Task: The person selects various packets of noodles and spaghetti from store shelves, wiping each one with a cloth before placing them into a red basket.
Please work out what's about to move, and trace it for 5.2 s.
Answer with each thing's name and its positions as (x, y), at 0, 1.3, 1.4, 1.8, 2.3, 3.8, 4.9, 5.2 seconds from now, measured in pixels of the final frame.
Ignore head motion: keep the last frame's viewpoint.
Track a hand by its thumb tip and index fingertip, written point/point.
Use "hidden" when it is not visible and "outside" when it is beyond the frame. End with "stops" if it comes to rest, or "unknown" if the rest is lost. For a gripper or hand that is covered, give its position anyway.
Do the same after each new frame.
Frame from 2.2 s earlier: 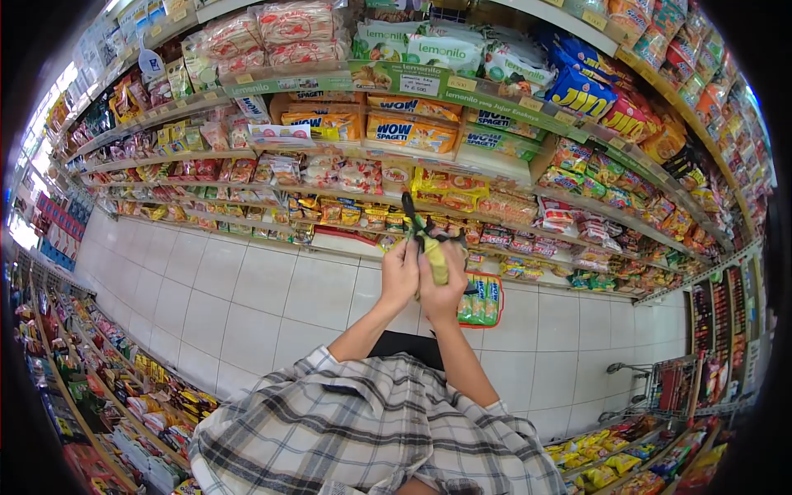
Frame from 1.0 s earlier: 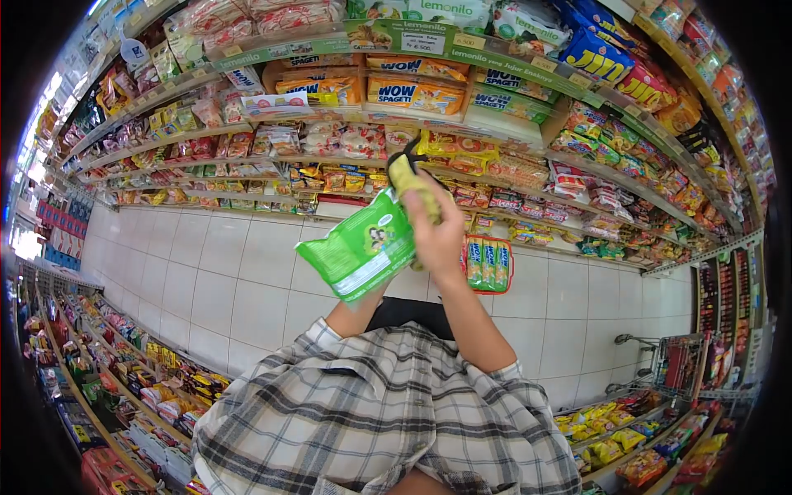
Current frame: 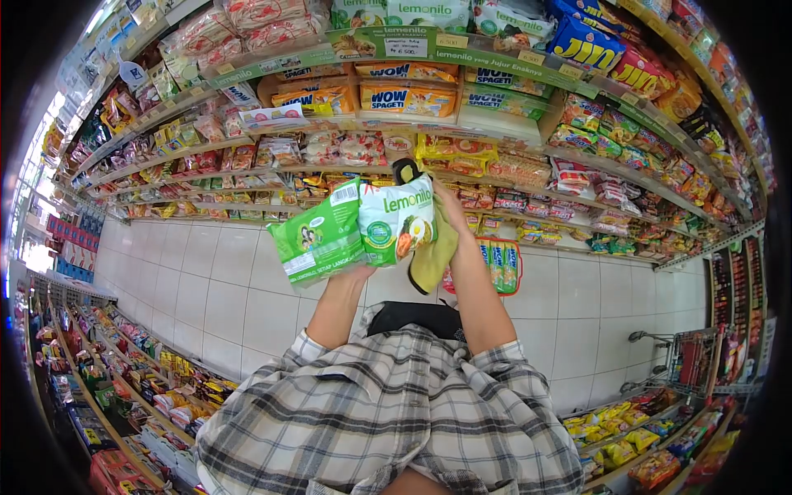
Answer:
yellow-green cloth with black trim: (432, 254) (532, 143) (493, 135) (412, 109) (398, 103) (392, 54) (369, 47) (370, 109)
green and white Lemonilo noodle packet: (318, 235) (334, 153) (318, 148) (264, 113) (263, 116) (272, 76) (301, 71) (316, 56)
green and white Lemonilo noodle packet: (397, 219) (427, 122) (411, 117) (336, 84) (324, 88) (327, 3) (339, 5) (339, 5)
left hand: (347, 214)/(370, 200) (336, 97)/(351, 81) (313, 92)/(330, 76) (264, 86)/(285, 68) (268, 83)/(292, 66) (273, 31)/(290, 38) (262, 40)/(275, 49) (273, 29)/(290, 40)
right hand: (432, 177)/(418, 176) (507, 125)/(499, 71) (461, 124)/(452, 63) (370, 78)/(372, 72) (352, 97)/(361, 78) (367, 1)/outside (361, 3)/outside (348, 58)/(365, 32)

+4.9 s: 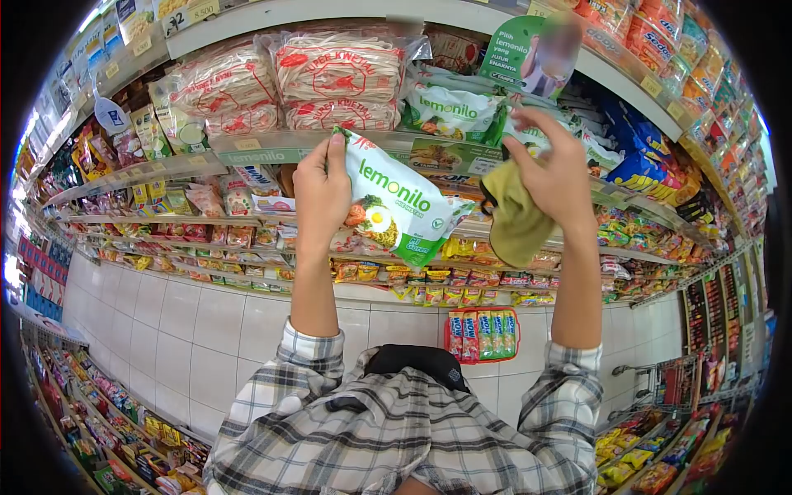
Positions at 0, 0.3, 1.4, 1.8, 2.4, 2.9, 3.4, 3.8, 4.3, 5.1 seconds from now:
yellow-green cloth with black trim: (517, 217) (518, 304) (623, 242) (624, 239) (656, 283) (653, 276) (630, 246) (583, 198) (574, 190) (537, 187)
green and white Lemonilo noodle packet: (396, 202) (424, 188) (627, 136) (620, 129) (688, 195) (678, 192) (617, 147) (550, 112) (534, 109) (467, 116)
green and white Lemonilo noodle packet: (452, 111) (452, 111) (472, 112) (478, 113) (470, 123) (465, 122) (472, 121) (456, 108) (456, 108) hidden
left hand: (338, 137)/(348, 150) (363, 126)/(380, 146) (486, 116)/(482, 112) (490, 105)/(485, 87) (514, 128)/(499, 102) (511, 116)/(502, 91) (503, 108)/(463, 100) (479, 189)/(487, 158) (450, 143)/(456, 129) (435, 115)/(444, 93)
right hand: (510, 141)/(519, 107) (491, 225)/(498, 177) (646, 180)/(650, 163) (639, 173)/(635, 164) (688, 235)/(690, 223) (681, 229)/(682, 217) (638, 189)/(637, 175) (581, 137)/(578, 121) (568, 120)/(563, 103) (506, 122)/(514, 96)

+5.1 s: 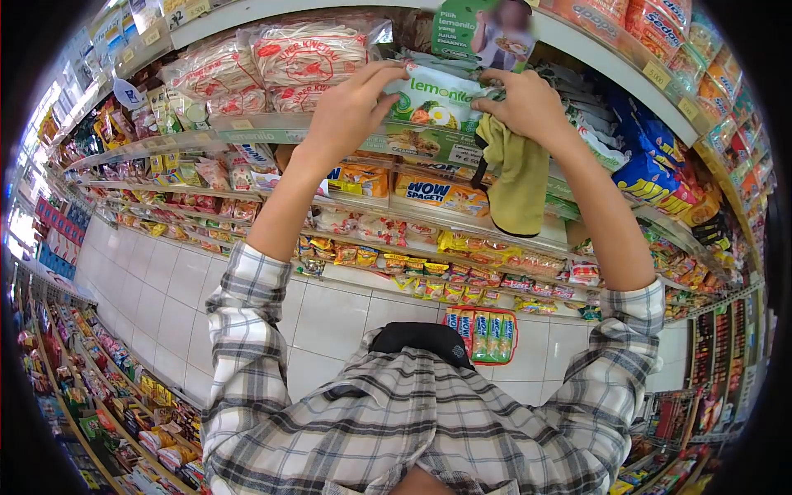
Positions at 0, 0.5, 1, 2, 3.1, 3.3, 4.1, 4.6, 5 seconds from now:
yellow-green cloth with black trim: (516, 179) (563, 225) (483, 404) (490, 391) (467, 396) (466, 397) (458, 400) (459, 395) (453, 401)
green and white Lemonilo noodle packet: (436, 99) (461, 108) (458, 106) hidden hidden hidden hidden hidden hidden
left hand: (397, 98)/(405, 75) (430, 110)/(466, 85) (441, 98)/(467, 73) (454, 368)/(451, 354) (466, 324)/(472, 315) (467, 332)/(471, 324) (462, 340)/(447, 326) (459, 339)/(457, 336) (470, 337)/(464, 336)
right hand: (483, 107)/(496, 81) (560, 160)/(564, 133) (511, 399)/(492, 400) (501, 393)/(494, 390) (467, 396)/(468, 397) (465, 397)/(466, 398) (457, 400)/(459, 401) (459, 396)/(461, 397) (452, 402)/(454, 403)

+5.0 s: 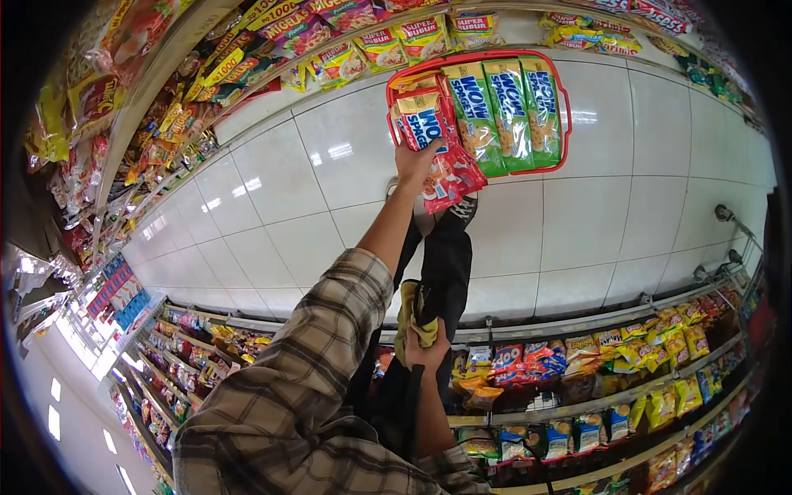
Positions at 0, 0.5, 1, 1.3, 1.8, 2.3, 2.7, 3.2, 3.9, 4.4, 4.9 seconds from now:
yellow-green cloth with black trim: (417, 318) (460, 334) hidden hidden hidden hidden hidden hidden outside outside outside
bunch of red WOW spaghetti packets: (436, 148) (391, 223) outside hidden outside outside outside outside outside (273, 488) (262, 486)
left hand: (442, 141)/(432, 138) (367, 243)/(372, 223) unknown
right hand: (410, 325)/(422, 318) (460, 333)/(474, 321) unknown

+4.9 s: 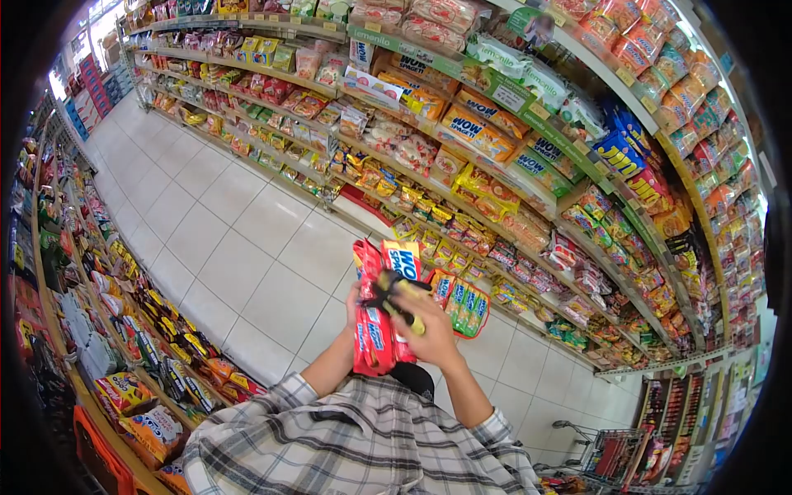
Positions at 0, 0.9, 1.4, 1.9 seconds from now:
yellow-green cloth with black trim: (398, 298) (399, 325) (380, 343) (385, 288)
bunch of red WOW spaghetti packets: (384, 307) (408, 308) (401, 308) (391, 325)
left hand: (359, 278)/(394, 271) (391, 282)/(416, 297) (383, 278)/(413, 288) (361, 281)/(393, 281)
right hand: (397, 319)/(399, 300) (392, 352)/(402, 328) (376, 366)/(384, 342) (385, 306)/(387, 288)

